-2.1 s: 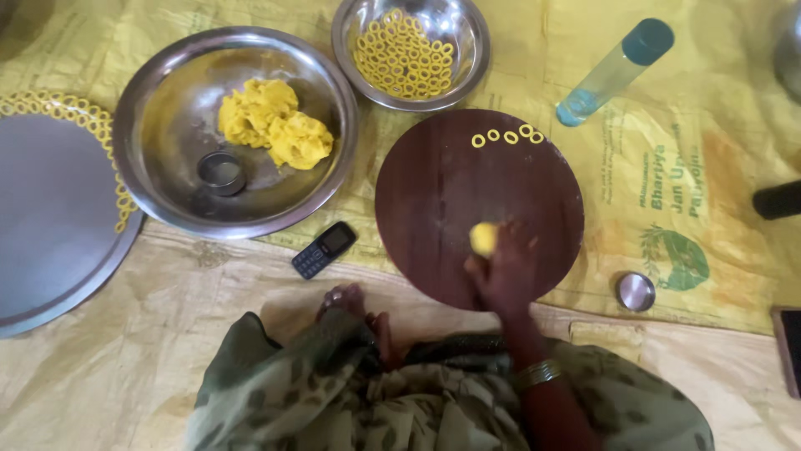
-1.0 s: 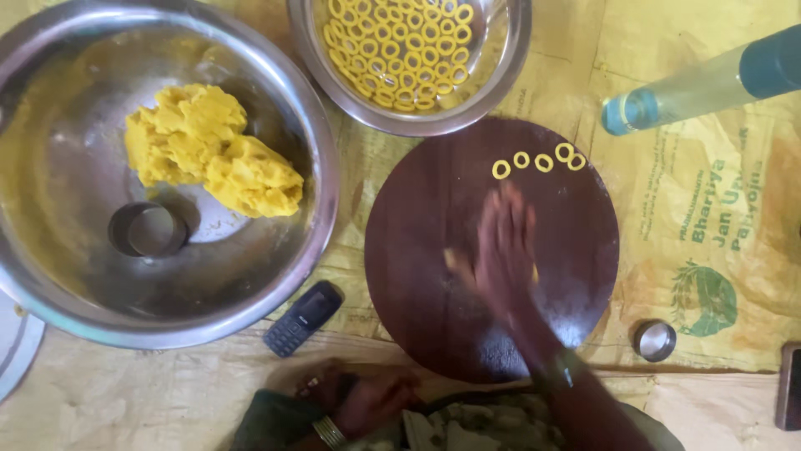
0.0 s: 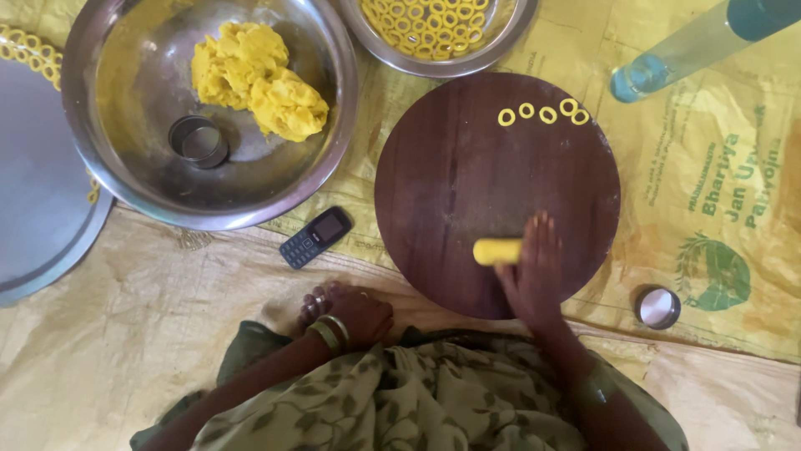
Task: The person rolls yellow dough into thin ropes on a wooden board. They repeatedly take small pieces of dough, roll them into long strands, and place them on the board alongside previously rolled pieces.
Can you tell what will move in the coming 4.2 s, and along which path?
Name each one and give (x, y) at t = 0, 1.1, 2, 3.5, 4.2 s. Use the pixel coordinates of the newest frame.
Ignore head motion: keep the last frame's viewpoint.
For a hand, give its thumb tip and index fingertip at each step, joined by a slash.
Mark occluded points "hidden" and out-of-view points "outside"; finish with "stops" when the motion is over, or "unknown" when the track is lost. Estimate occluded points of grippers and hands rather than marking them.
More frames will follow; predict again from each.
yellow dough piece: (506, 252) (501, 238) (504, 187) (468, 319) (458, 337)
left hand: (388, 323)/(378, 322) (390, 323)/(386, 323) (389, 325)/(388, 321) (461, 332)/(450, 288) (424, 294)/(424, 288)
right hand: (498, 260)/(534, 219) (451, 253)/(470, 209) (493, 117)/(532, 86) (466, 310)/(457, 291) (455, 319)/(443, 336)

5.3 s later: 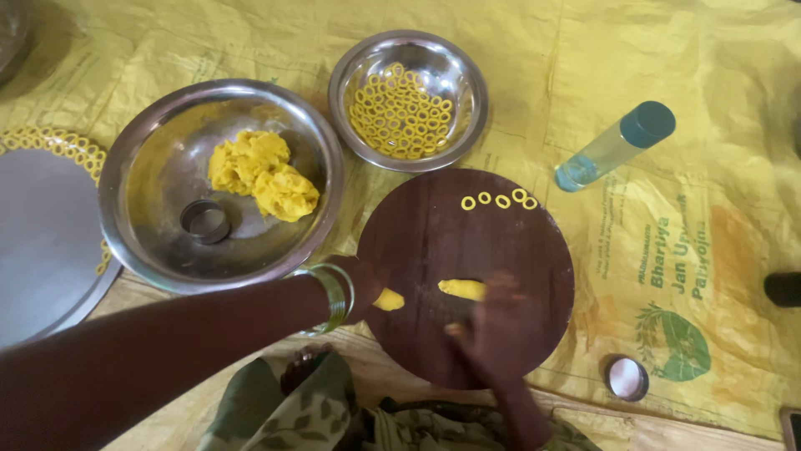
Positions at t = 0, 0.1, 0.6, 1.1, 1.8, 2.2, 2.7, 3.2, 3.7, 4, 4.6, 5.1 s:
yellow dough piece: (466, 289) (461, 290) (451, 290) (443, 280) (466, 288) (465, 289) (443, 289) (454, 297) (452, 290) (448, 294) (440, 300) (427, 318)
thick tapered yellow dough piece: (387, 299) (391, 289) (399, 214) (401, 201) stops
left hand: (363, 306)/(374, 281) (374, 290)/(378, 276) (388, 235)/(403, 209) (372, 260)/(394, 237) (359, 301)/(385, 278) (356, 300)/(384, 276) (359, 299)/(384, 276) (358, 300)/(384, 276) (368, 299)/(383, 275) (366, 293)/(383, 269) (365, 294)/(383, 271) (361, 298)/(382, 273)
right hand: (448, 324)/(487, 284) (427, 330)/(465, 282) (457, 301)/(469, 274) (453, 300)/(457, 279) (468, 299)/(481, 280) (470, 295)/(478, 276) (453, 303)/(447, 290) (467, 301)/(479, 289) (418, 315)/(439, 272) (420, 313)/(439, 277) (441, 299)/(443, 271) (440, 323)/(429, 287)

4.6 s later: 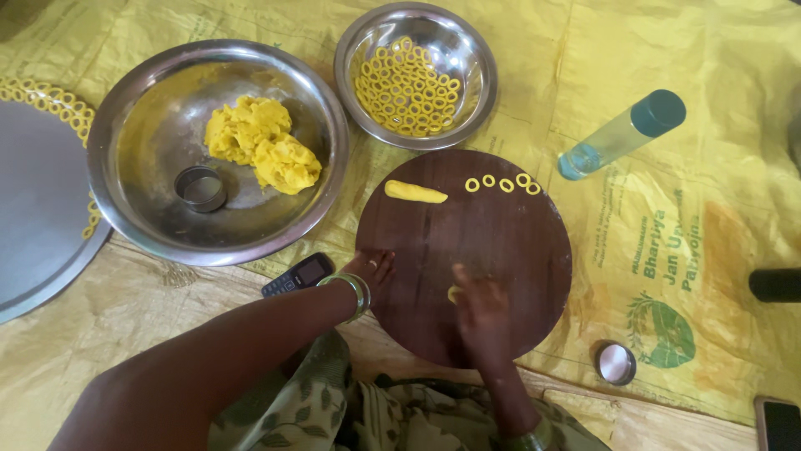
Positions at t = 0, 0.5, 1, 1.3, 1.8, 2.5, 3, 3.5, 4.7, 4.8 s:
yellow dough piece: (456, 294) (441, 312) (464, 290) (464, 287) (491, 292) (499, 293) (506, 294) (484, 286) (465, 282) (465, 282)
left hand: (375, 288)/(393, 265) (371, 291)/(393, 267) (374, 291)/(392, 267) (376, 293)/(395, 269) (377, 296)/(399, 272) (510, 238)/(535, 316) (500, 300)/(506, 287) (476, 275)/(480, 274) (434, 203)/(427, 166) (434, 198)/(422, 158)
right hand: (455, 294)/(459, 266) (452, 319)/(443, 282) (472, 301)/(479, 266) (445, 316)/(481, 271) (610, 312)/(569, 289) (580, 300)/(567, 296) (562, 299)/(551, 297) (532, 299)/(528, 272) (493, 286)/(514, 267) (504, 275)/(523, 257)

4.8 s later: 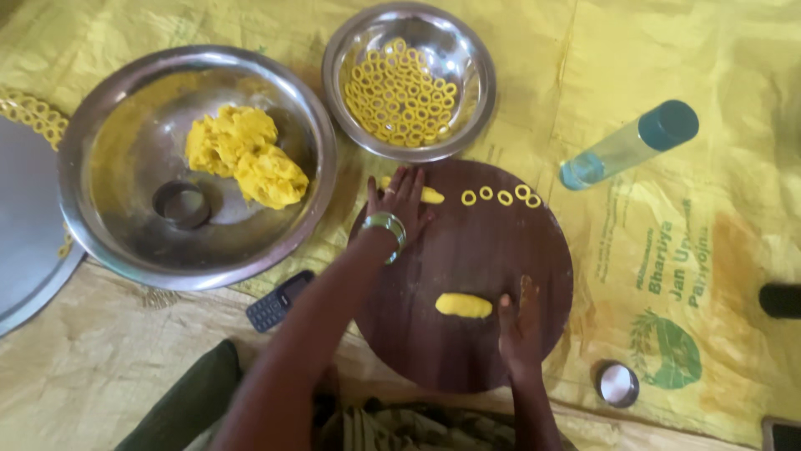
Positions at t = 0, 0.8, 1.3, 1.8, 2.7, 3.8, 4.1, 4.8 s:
yellow dough piece: (463, 306) (464, 325) (463, 259) (457, 322) (452, 306) (460, 245) (456, 292) (447, 308)
left hand: (432, 217)/(419, 174) (406, 260)/(380, 221) (404, 263)/(381, 223) (410, 267)/(392, 223) (413, 265)/(394, 226) (412, 260)/(399, 230) (412, 262)/(399, 233) (439, 316)/(441, 290)
right hand: (505, 300)/(525, 279) (433, 354)/(461, 308) (444, 200)/(486, 179) (424, 341)/(451, 295) (430, 312)/(459, 271) (454, 208)/(482, 171) (423, 291)/(454, 248) (456, 325)/(458, 294)

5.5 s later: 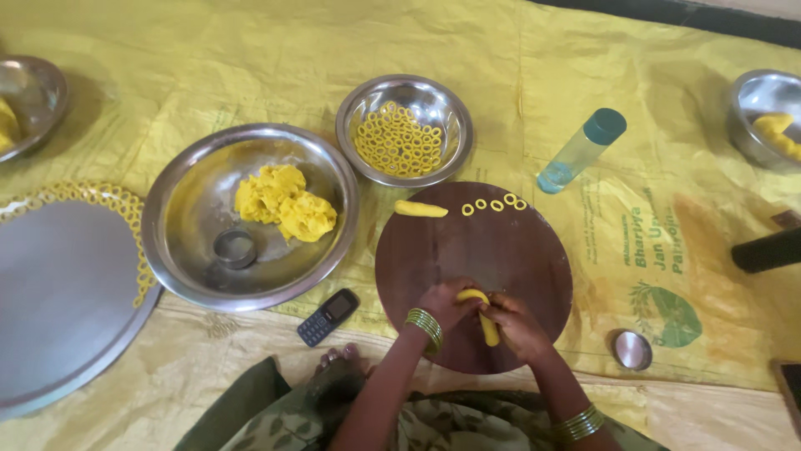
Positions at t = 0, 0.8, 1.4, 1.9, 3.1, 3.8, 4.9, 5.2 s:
yellow dough piece: (482, 309) (530, 279) (486, 291) (486, 291) (486, 291) (477, 298) (466, 275) (463, 270)
short yellow dough piece: hidden (435, 256) (411, 250) (411, 250) (404, 228) (393, 224) stops
left hand: (479, 303)/(476, 290) (440, 262)/(433, 246) (424, 287)/(395, 251) (413, 293)/(382, 262) (412, 256)/(394, 217) (417, 266)/(396, 227) (422, 267)/(395, 238) (418, 266)/(393, 238)
right hand: (481, 306)/(476, 304) (525, 287)/(529, 271) (520, 306)/(528, 272) (513, 321)/(516, 284) (510, 316)/(518, 288) (484, 297)/(479, 277) (437, 267)/(457, 235) (422, 231)/(442, 198)

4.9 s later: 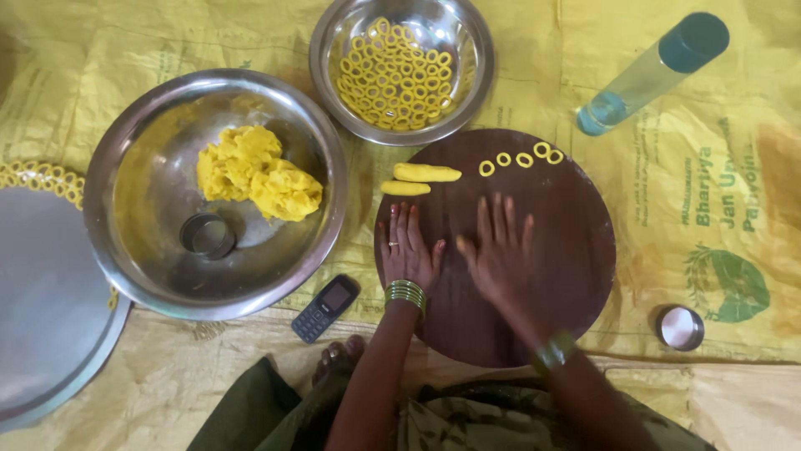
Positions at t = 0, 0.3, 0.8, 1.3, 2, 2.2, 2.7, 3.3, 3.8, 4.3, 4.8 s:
yellow dough piece: (495, 249) (492, 241) (496, 289) (493, 259) (492, 247) (490, 245) (486, 324) (488, 267) (497, 317) (488, 268) (496, 322)
left hand: (442, 242)/(409, 208) (438, 240)/(406, 207) (440, 242)/(408, 209) (435, 239)/(404, 209) (440, 243)/(409, 209) (438, 243)/(408, 211) (436, 241)/(407, 210) (435, 242)/(407, 212) (427, 238)/(403, 209) (415, 240)/(397, 213) (423, 241)/(404, 210)
right hand: (461, 242)/(485, 202) (442, 198)/(467, 153) (454, 302)/(468, 256) (468, 254)/(503, 214) (480, 205)/(513, 168) (465, 205)/(493, 160) (482, 363)/(491, 311) (476, 234)/(502, 187) (480, 329)/(491, 284) (456, 245)/(465, 198) (466, 356)/(465, 307)

